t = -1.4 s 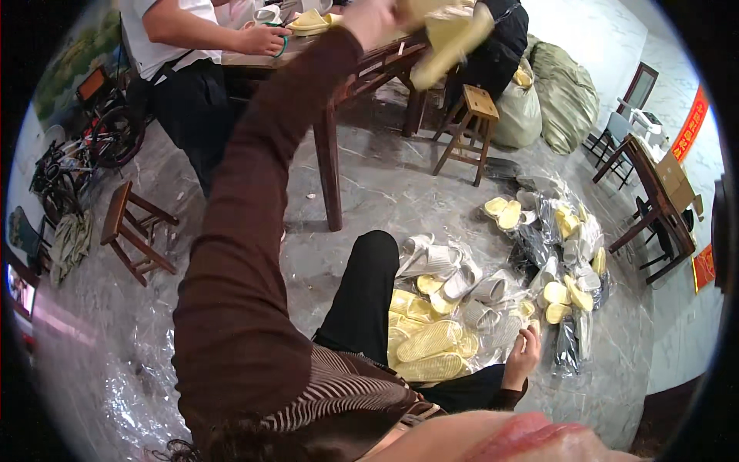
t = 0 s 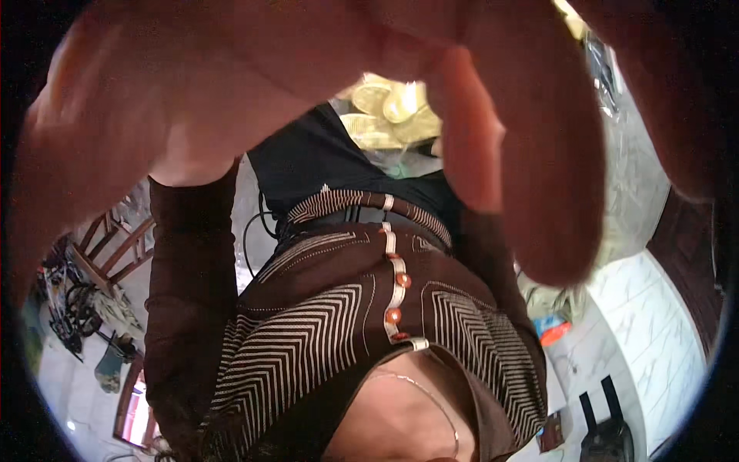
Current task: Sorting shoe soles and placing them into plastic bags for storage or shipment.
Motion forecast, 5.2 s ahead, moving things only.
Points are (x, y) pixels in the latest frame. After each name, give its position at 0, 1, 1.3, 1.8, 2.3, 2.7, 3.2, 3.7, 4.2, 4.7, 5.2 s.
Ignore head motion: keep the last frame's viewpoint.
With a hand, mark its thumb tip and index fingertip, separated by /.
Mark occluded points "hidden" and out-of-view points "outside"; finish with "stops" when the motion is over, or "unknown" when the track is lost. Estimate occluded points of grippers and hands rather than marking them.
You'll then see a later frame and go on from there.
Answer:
clear plastic bag: hidden (485, 73) (527, 71) (577, 106) (580, 116) (523, 85) (526, 112) (563, 321) (471, 260) (489, 275) hidden
pair of yellow slippers: (375, 112) (375, 112) (375, 112) (395, 113) (419, 82) (456, 96) (482, 121) (416, 106) (416, 109) (404, 117) (411, 109)
right hand: (470, 80)/(483, 75) (505, 53)/(506, 48) (594, 77)/(586, 77) (613, 143)/(609, 141) (634, 177)/(626, 167) (533, 119)/(535, 118) (553, 122)/(553, 110) (556, 331)/(563, 321) (458, 267)/(458, 258) (481, 268)/(477, 273) (468, 51)/(488, 47)

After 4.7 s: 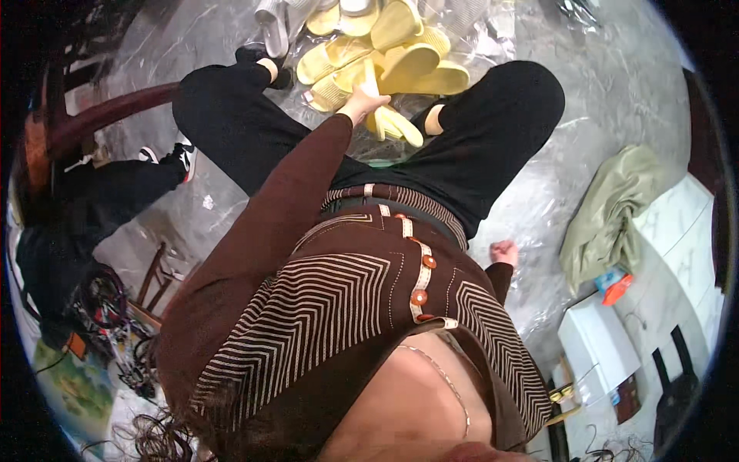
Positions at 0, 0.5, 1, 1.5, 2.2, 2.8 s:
pair of yellow slippers: (381, 110) (382, 101) (342, 47) (102, 110) hidden hidden
yellow slipper with ribbed sole: (396, 24) (401, 24) (403, 0) outside (388, 12) (337, 17)
left hand: (389, 92)/(378, 90) (388, 86)/(382, 98) (337, 39)/(343, 45) unknown
right hand: (516, 238)/(512, 243) (412, 25)/(433, 13) (430, 16)/(431, 15) outside (430, 8)/(437, 2) outside

